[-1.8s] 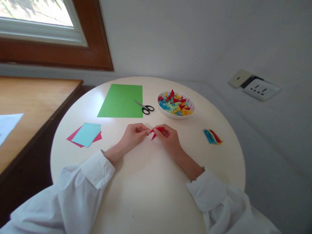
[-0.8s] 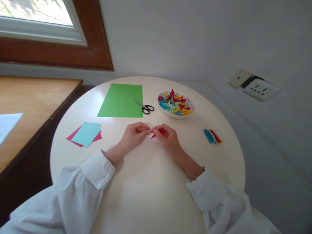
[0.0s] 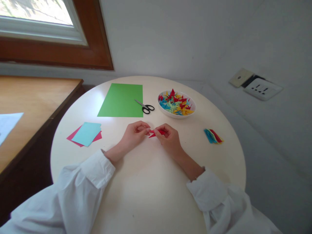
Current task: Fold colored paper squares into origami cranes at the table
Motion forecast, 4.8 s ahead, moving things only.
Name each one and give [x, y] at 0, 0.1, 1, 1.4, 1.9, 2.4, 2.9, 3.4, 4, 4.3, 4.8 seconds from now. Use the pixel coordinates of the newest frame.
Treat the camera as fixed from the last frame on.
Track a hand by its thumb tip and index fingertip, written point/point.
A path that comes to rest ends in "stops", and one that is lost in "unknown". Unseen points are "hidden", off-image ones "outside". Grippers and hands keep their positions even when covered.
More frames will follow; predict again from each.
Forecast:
red folded origami paper: [156, 133] [155, 133] [156, 132] [154, 132] [153, 129] [152, 131] [152, 131] [152, 128] [150, 129] stops

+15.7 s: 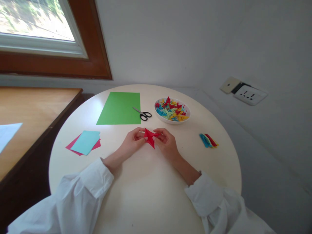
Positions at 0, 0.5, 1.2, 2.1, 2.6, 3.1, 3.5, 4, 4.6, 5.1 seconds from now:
left hand: [151, 138]/[149, 133] [148, 134]/[147, 130] [148, 132]/[147, 130] [144, 130]/[144, 128] [146, 132]/[145, 131] [145, 131]/[145, 131] [145, 131]/[145, 130] [146, 132]/[145, 131] stops
right hand: [153, 138]/[154, 133] [155, 138]/[155, 131] [156, 132]/[155, 129] stops

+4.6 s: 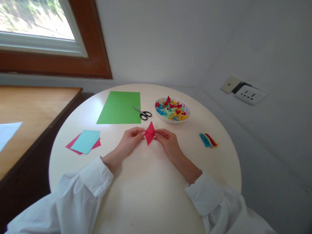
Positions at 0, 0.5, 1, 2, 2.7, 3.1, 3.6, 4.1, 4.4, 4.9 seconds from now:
left hand: [148, 133]/[148, 133] [148, 132]/[146, 132] [146, 131]/[144, 131] [149, 133]/[147, 134] [150, 135]/[146, 131] [149, 136]/[149, 134] [148, 136]/[148, 136] [149, 136]/[149, 138] stops

